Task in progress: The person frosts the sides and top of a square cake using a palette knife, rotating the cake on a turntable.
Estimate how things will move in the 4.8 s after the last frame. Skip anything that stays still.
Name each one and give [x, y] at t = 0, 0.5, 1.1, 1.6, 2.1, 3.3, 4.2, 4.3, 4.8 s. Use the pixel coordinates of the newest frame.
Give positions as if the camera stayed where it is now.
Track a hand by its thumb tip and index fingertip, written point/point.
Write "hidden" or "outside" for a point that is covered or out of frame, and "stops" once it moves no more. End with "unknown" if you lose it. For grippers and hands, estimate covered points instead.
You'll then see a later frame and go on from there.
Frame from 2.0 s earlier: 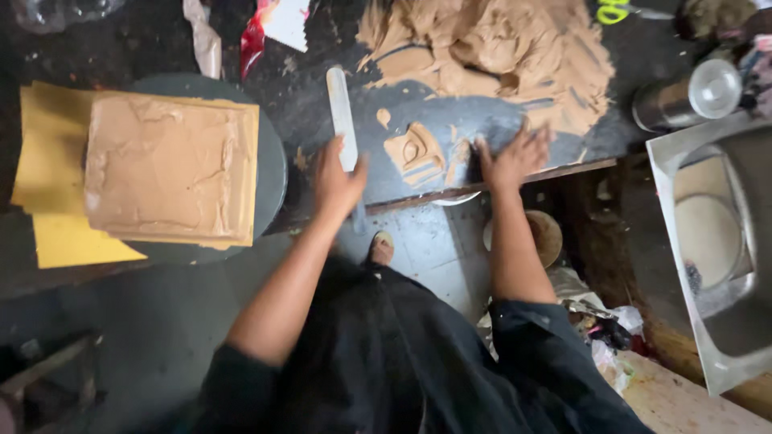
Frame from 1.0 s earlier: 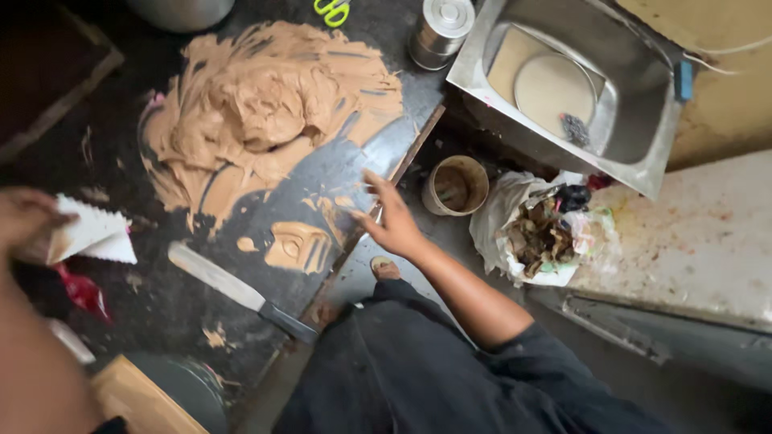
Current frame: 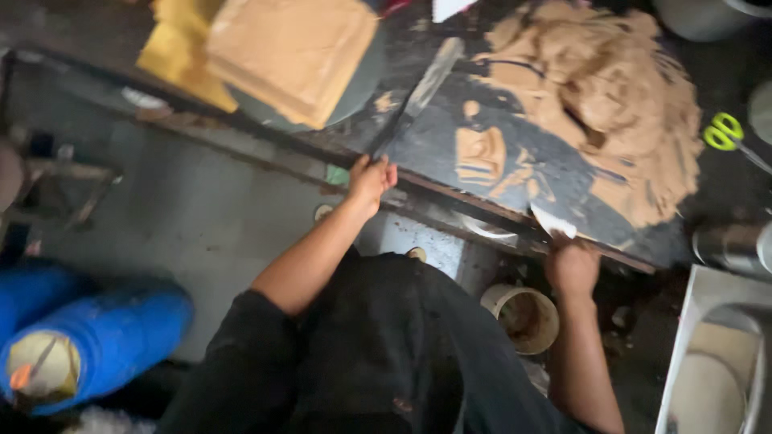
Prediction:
square frosted cake on a gold board: [293, 51] [302, 48] [311, 51] [300, 49] stops
round dark grey turntable: [308, 58] [301, 55] [302, 51] [294, 46] [296, 46] [297, 53] stops
white triangular serrated scraper: [552, 222] [393, 135] [313, 14] [330, 4] [323, 4] [363, 101] [321, 32] [319, 32] [254, 36]
left hand: [387, 157]/[380, 156] [202, 109]/[226, 106] [207, 78]/[213, 46] [230, 85]/[169, 26] [228, 82]/[170, 19] [236, 94]/[193, 43] [214, 83]/[214, 68] [217, 85]/[215, 70] [220, 90]/[216, 78]
right hand: [552, 244]/[556, 237] [424, 172]/[436, 156] [363, 79]/[363, 72] [360, 61]/[357, 65] [351, 59]/[361, 44] [392, 144]/[391, 126] [356, 87]/[355, 91] [354, 88]/[353, 91] [293, 91]/[302, 76]

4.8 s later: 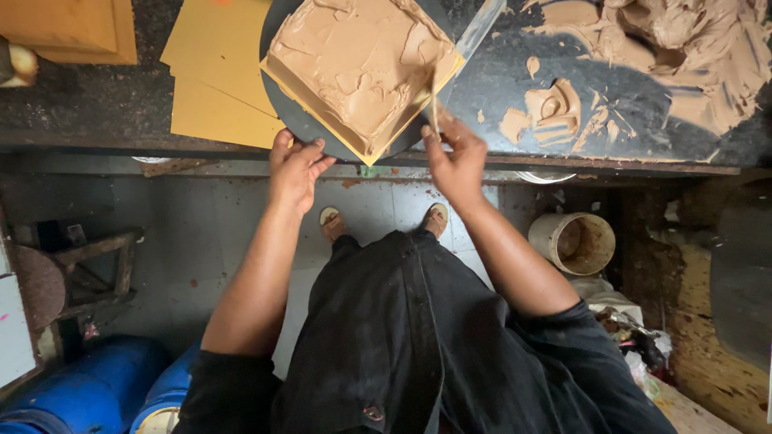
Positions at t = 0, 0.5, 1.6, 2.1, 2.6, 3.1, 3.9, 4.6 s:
white triangular serrated scraper: [434, 99] [382, 186] [474, 78] [450, 85] [356, 169] [492, 117] [497, 57] [446, 67]
left hand: [319, 144]/[307, 131] [330, 147]/[317, 135] [315, 134]/[314, 132] [324, 138]/[321, 139] [332, 143]/[328, 146] [334, 150]/[322, 141] [345, 147]/[278, 91] [343, 147]/[277, 87]
right hand: [429, 129]/[433, 109] [429, 201]/[421, 190] [487, 110]/[484, 94] [447, 127]/[450, 106] [391, 197]/[381, 177] [501, 156]/[495, 140] [499, 84]/[501, 72] [445, 100]/[445, 84]

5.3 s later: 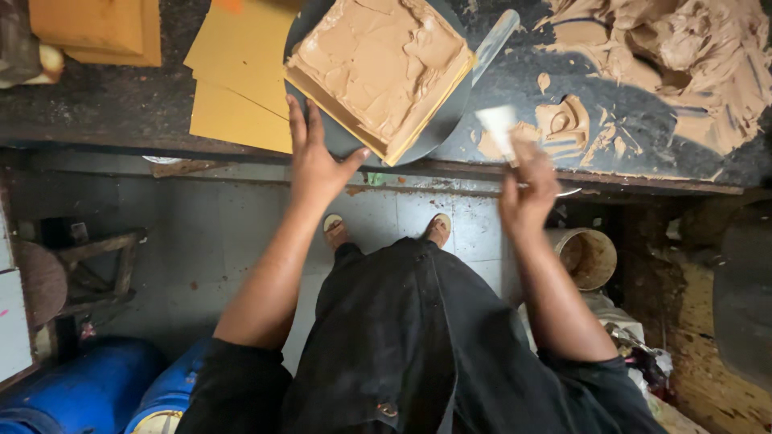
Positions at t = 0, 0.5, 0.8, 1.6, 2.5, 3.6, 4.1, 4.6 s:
white triangular serrated scraper: [499, 128] [519, 172] [495, 82] [459, 92] [505, 129] [527, 83] [486, 59] [403, 168]
left hand: [366, 154]/[307, 100] [291, 120]/[282, 107] [321, 135]/[310, 112] [331, 144]/[315, 124] [340, 152]/[325, 138] [337, 142]/[322, 128] [319, 130]/[295, 105] [323, 134]/[298, 110]
right hand: [506, 164]/[502, 147] [523, 187]/[522, 171] [504, 117]/[503, 101] [443, 132]/[453, 108] [512, 167]/[510, 149] [534, 117]/[546, 95] [492, 93]/[494, 74] [412, 190]/[412, 167]

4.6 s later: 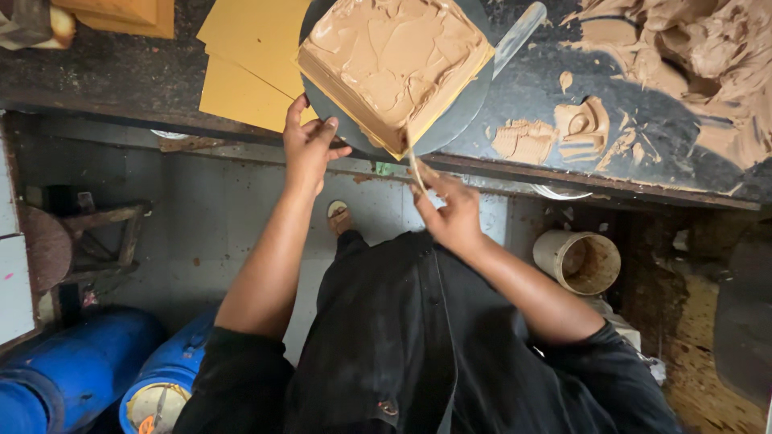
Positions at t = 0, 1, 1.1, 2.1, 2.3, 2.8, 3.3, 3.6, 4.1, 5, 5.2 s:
long palette knife with a black handle: [507, 48] [507, 48] [507, 48] [507, 48] [507, 48] [507, 48] [507, 48] [507, 48] [532, 71] outside outside
white triangular serrated scraper: [414, 164] [514, 181] [543, 134] [489, 77] [479, 85] [397, 198] [492, 150] [471, 193] [702, 153] stops
left hand: [333, 123]/[309, 96] [314, 130]/[324, 120] [328, 126]/[330, 117] [346, 142]/[343, 135] [347, 143]/[342, 135] [343, 139]/[337, 129] [329, 133]/[334, 128] [328, 149]/[336, 138] [497, 167]/[507, 128] [665, 204]/[652, 170] [653, 221]/[655, 184]
right hand: [421, 187]/[423, 163] [525, 207]/[523, 193] [550, 173]/[554, 156] [480, 124]/[481, 109] [470, 133]/[476, 113] [437, 227]/[426, 205] [518, 190]/[511, 164] [510, 224]/[502, 202] [734, 178]/[723, 178] [723, 127]/[726, 125] [771, 114]/[767, 105]

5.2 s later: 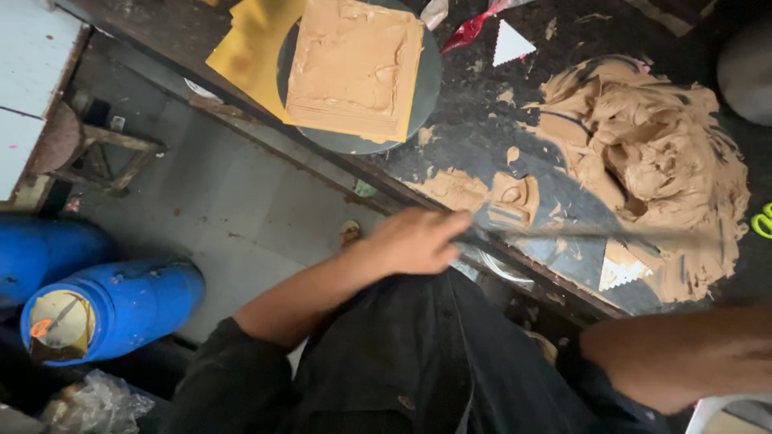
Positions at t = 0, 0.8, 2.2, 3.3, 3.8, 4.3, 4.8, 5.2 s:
round dark grey turntable: [359, 75] [359, 75] [359, 75] [359, 75] [359, 75] [344, 77] stops
long palette knife with a black handle: [567, 229] [534, 141] [502, 142] [462, 135] [467, 116] [421, 129] [404, 115] [348, 93]
left hand: [456, 247]/[466, 215] [466, 183]/[451, 167] [456, 176]/[444, 196] [415, 188]/[412, 163] [276, 86]/[273, 81] [254, 93]/[289, 113] [263, 103]/[292, 124] [301, 151]/[318, 159]
right hand: [616, 214]/[616, 205] [514, 187]/[526, 130] [511, 195]/[521, 155] [543, 181]/[570, 162] [443, 148]/[440, 119] [404, 163]/[416, 136] [387, 149]/[397, 124] [330, 104]/[330, 84]

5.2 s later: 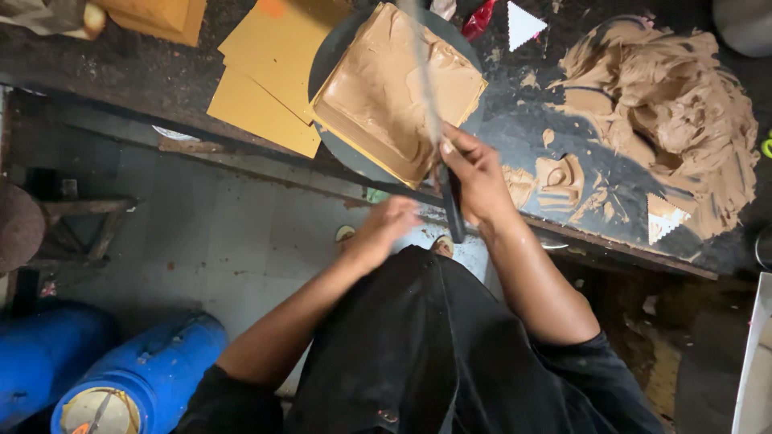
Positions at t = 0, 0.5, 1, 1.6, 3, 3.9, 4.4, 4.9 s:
round dark grey turntable: [396, 96] [396, 96] [396, 96] [398, 91] [410, 92] [410, 92] [409, 92] [404, 91]
long palette knife with a black handle: [434, 127] [587, 261] [572, 146] [512, 118] [462, 113] [561, 143] [550, 113] [501, 104]
left hand: [400, 200]/[408, 199] [546, 269]/[526, 249] [516, 218]/[513, 194] [345, 156]/[357, 157] [389, 199]/[402, 191] [519, 198]/[512, 203] [381, 171]/[381, 168] [386, 165]/[367, 149]
right hand: [443, 150]/[436, 129] [740, 196]/[735, 184] [542, 177]/[552, 151] [514, 138]/[519, 124] [466, 148]/[458, 143] [559, 181]/[561, 160] [549, 148]/[560, 138] [502, 133]/[507, 127]

